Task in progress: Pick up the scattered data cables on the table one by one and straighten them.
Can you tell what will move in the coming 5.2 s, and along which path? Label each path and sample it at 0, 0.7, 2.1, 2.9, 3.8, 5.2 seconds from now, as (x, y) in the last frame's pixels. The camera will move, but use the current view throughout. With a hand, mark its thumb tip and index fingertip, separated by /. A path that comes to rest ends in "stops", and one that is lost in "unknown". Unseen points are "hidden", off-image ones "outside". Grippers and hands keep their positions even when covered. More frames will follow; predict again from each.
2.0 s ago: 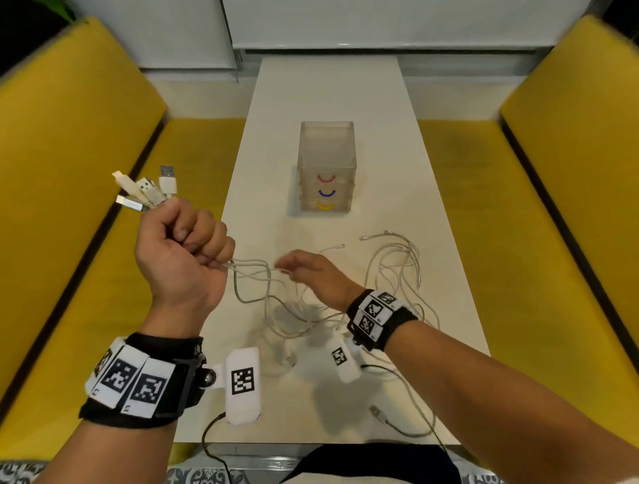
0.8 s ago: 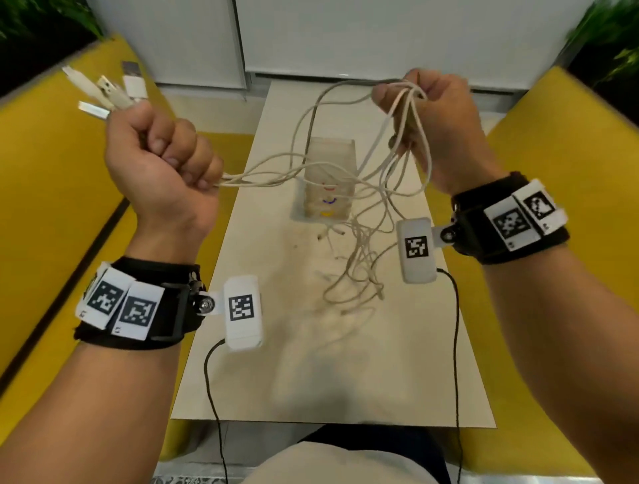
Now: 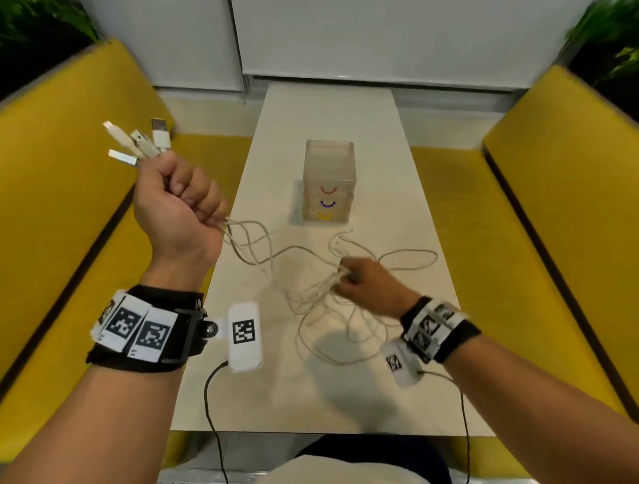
bunch of white data cables: (300, 274) (307, 283) (299, 293) (294, 296) (323, 298) (320, 310)
left hand: (178, 160)/(172, 191) (156, 168)/(147, 196) (213, 197)/(207, 223) (202, 198)/(198, 225) (169, 194)/(163, 227) (257, 204)/(249, 226)
right hand: (336, 285)/(343, 286) (356, 343)/(334, 313) (341, 257)/(338, 253) (336, 273)/(334, 268) (437, 168)/(435, 172) (362, 249)/(366, 257)

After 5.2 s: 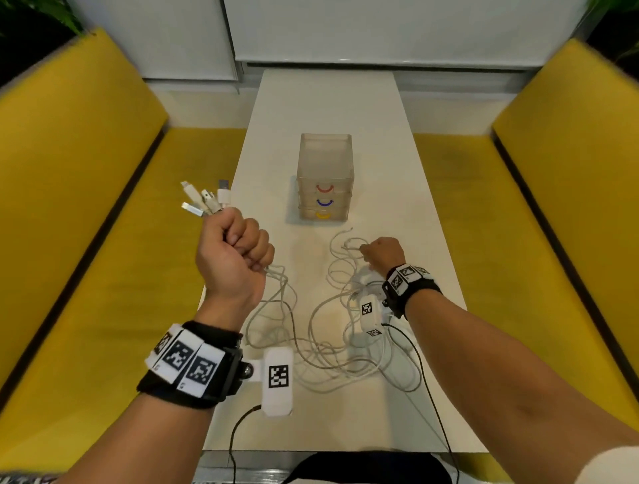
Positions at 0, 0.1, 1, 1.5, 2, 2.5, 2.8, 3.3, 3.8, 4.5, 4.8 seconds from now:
bunch of white data cables: (315, 324) (321, 327) (318, 290) (302, 282) (313, 289) (322, 310) (326, 317) (305, 296) (314, 301) (310, 309) (306, 306)
left hand: (237, 216)/(228, 243) (250, 218)/(240, 243) (311, 203)/(328, 221) (205, 157)/(240, 190) (196, 149)/(227, 185) (205, 146)/(233, 186) (186, 150)/(217, 187) (131, 160)/(169, 192) (166, 164)/(197, 199) (153, 172)/(184, 206) (130, 168)/(160, 203)
right hand: (362, 251)/(366, 260) (365, 246)/(365, 249) (321, 234)/(320, 239) (335, 250)/(345, 250) (364, 267)/(359, 270) (473, 57)/(500, 7) (401, 150)/(404, 140) (374, 349)/(363, 323) (387, 277)/(370, 265) (372, 292)/(373, 289) (384, 275)/(389, 274)

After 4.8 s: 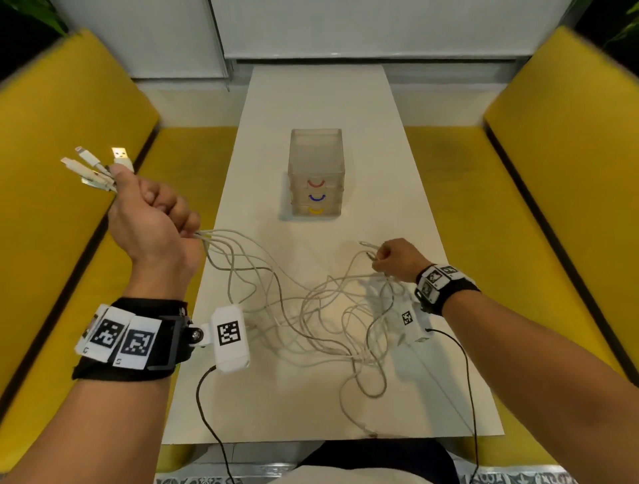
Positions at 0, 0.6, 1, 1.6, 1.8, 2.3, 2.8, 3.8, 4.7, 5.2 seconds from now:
bunch of white data cables: (300, 299) (298, 304) (302, 295) (303, 277) (298, 275) (311, 275) (310, 278) (317, 280) (293, 290) (279, 282)
left hand: (119, 169)/(150, 201) (158, 179)/(152, 211) (142, 172)/(132, 206) (119, 168)/(111, 206) (135, 172)/(125, 209) (149, 167)/(141, 205) (168, 173)/(157, 207) (209, 189)/(200, 219) (226, 160)/(225, 199) (221, 157)/(251, 194)
right hand: (377, 268)/(382, 266) (376, 240)/(379, 245) (404, 181)/(402, 190) (450, 139)/(449, 149) (397, 225)/(398, 226) (389, 325)/(383, 320) (422, 282)/(425, 270) (420, 246)/(420, 239) (371, 128)/(370, 137) (273, 208)/(282, 227)

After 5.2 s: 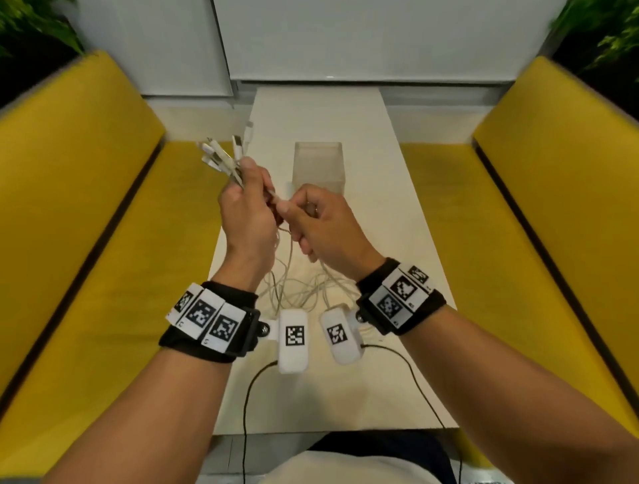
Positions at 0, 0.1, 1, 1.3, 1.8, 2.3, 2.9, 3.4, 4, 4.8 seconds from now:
bunch of white data cables: (290, 269) (283, 267) (283, 260) (282, 260) (284, 241) (297, 282) (295, 269) (297, 290) (289, 224) (301, 256)
left hand: (242, 157)/(267, 189) (223, 155)/(249, 184) (101, 128)/(107, 136) (105, 113)/(135, 142) (128, 114)/(167, 147) (170, 131)/(189, 179) (264, 176)/(259, 211) (273, 202)/(270, 235) (183, 93)/(185, 138) (258, 182)/(248, 209)
right hand: (285, 203)/(292, 221) (294, 228)/(298, 247) (390, 235)/(383, 262) (391, 219)/(388, 236) (390, 211)/(377, 227) (387, 281)/(386, 263) (282, 223)/(282, 200) (282, 272)/(285, 264) (310, 268)/(329, 288) (323, 294)/(328, 239)

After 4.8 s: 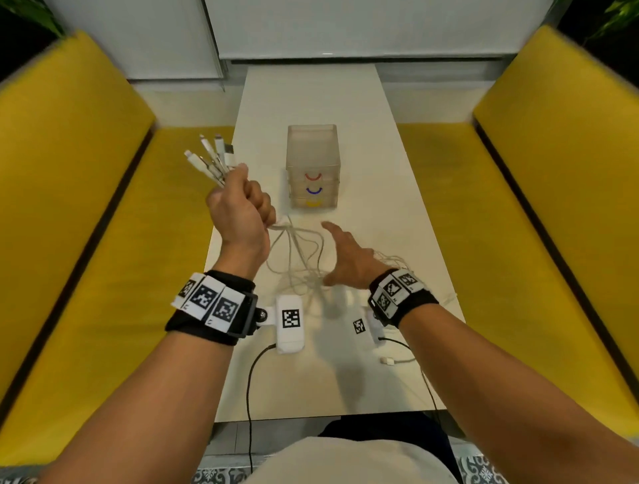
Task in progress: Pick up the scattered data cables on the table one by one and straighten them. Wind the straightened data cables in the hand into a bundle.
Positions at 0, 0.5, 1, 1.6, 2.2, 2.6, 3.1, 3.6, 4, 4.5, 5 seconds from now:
bunch of white data cables: (295, 245) (278, 232) (277, 213) (304, 231) (302, 268) (307, 255) (291, 255) (302, 233) (301, 232) (292, 228) (301, 224)
left hand: (247, 170)/(238, 198) (201, 137)/(192, 168) (118, 98)/(111, 137) (200, 139)/(194, 172) (292, 191)/(280, 219) (263, 197)/(255, 220) (224, 199)/(219, 222) (263, 199)/(282, 222) (283, 208)/(308, 223) (293, 196)/(314, 210) (294, 196)/(300, 233)
right hand: (320, 281)/(323, 226) (296, 271)/(304, 272) (357, 266)/(362, 277) (360, 270)/(368, 267) (294, 263)/(290, 252) (301, 267)/(328, 277) (307, 266)/(333, 275) (330, 205)/(334, 229) (314, 204)/(307, 227) (304, 209)/(290, 229) (309, 226)/(309, 240)

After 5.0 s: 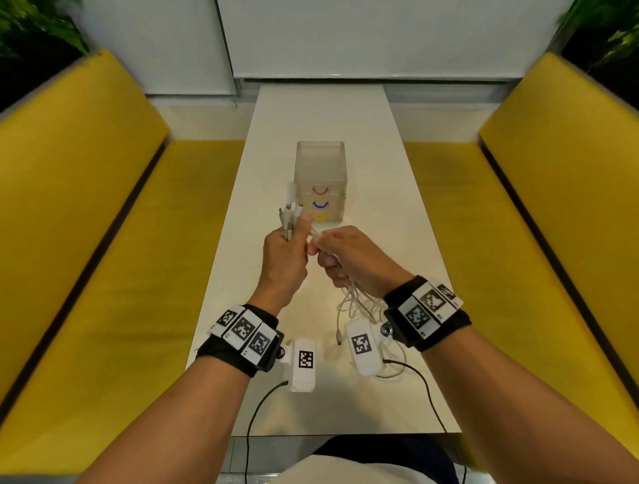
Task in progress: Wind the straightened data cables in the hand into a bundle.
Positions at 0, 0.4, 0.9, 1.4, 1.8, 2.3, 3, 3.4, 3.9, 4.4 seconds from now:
bunch of white data cables: (308, 237) (306, 238) (291, 239) (283, 244) (283, 266) (298, 269) (305, 243) (303, 239) stops
left hand: (301, 209)/(306, 246) (276, 202)/(288, 223) (304, 197)/(290, 231) (277, 200)/(284, 229) (254, 193)/(268, 223) (272, 202)/(282, 234) (322, 223)/(322, 251) (314, 222)/(318, 251) (299, 215)/(293, 249) (298, 222)/(299, 248)
right hand: (315, 239)/(315, 253) (327, 256)/(344, 280) (292, 269)/(305, 286) (294, 278)/(309, 297) (323, 286)/(346, 304) (337, 251)/(343, 275) (328, 238)/(322, 249) (311, 224)/(331, 252) (322, 244)/(347, 264) (337, 243)/(334, 263)

